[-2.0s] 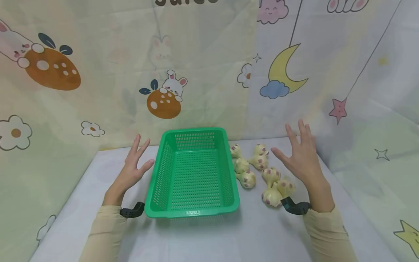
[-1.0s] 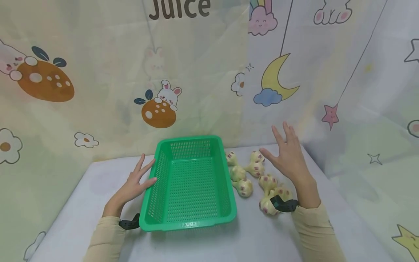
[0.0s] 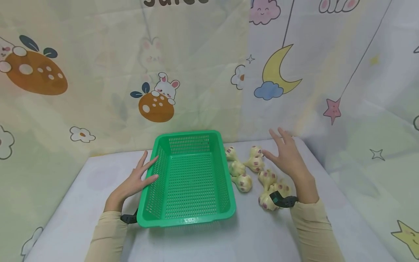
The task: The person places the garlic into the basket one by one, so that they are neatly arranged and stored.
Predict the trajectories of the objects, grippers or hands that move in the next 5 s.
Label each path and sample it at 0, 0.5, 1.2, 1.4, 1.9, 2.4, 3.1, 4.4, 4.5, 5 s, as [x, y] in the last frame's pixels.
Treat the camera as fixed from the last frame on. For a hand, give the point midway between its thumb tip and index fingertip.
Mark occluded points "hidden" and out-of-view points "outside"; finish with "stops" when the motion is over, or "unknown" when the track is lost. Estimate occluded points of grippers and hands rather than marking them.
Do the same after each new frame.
right hand: [269, 142] [261, 156] [256, 162] stops

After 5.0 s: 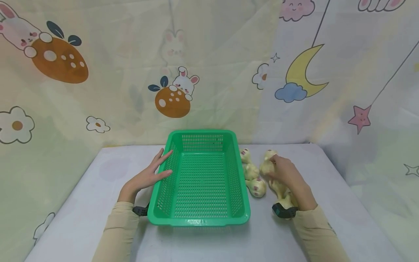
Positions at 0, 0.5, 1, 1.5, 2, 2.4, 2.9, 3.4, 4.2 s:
garlic bulb with purple spots: [267, 167] [267, 166] [266, 165] [265, 162] [262, 160] [258, 157] [253, 158] [246, 157] [227, 156]
right hand: [271, 168] [270, 165] [270, 165] [268, 162] [266, 160] [261, 157] [257, 159] [249, 158] [229, 156]

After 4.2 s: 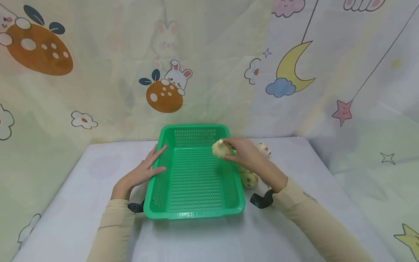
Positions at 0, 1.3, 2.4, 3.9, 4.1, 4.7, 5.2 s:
garlic bulb with purple spots: [221, 149] [192, 138] [186, 145] [183, 148] stops
right hand: [223, 150] [193, 138] [186, 144] [184, 147] stops

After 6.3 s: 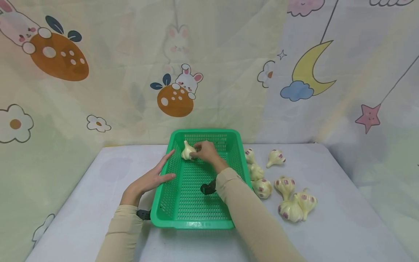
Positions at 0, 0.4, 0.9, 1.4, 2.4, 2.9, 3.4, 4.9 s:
right hand: [192, 151] [193, 144] [186, 132] [188, 140] [250, 147] [268, 149] [278, 151] [278, 156]

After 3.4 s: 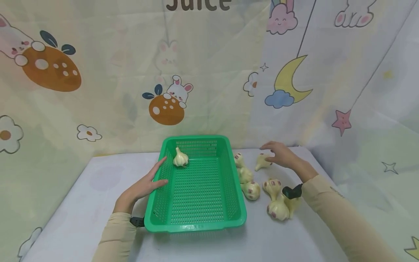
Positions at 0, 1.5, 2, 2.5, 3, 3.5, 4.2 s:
right hand: [265, 154] [265, 159] [266, 159] [270, 161] stops

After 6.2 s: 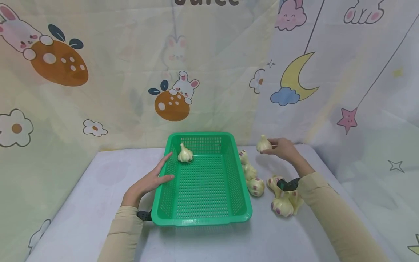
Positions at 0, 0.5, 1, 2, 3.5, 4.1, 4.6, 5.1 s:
garlic bulb with purple spots: [264, 145] [256, 142] [245, 137] [218, 137] [204, 153] stops
right hand: [267, 147] [258, 144] [248, 139] [219, 140] [207, 153] [207, 153] stops

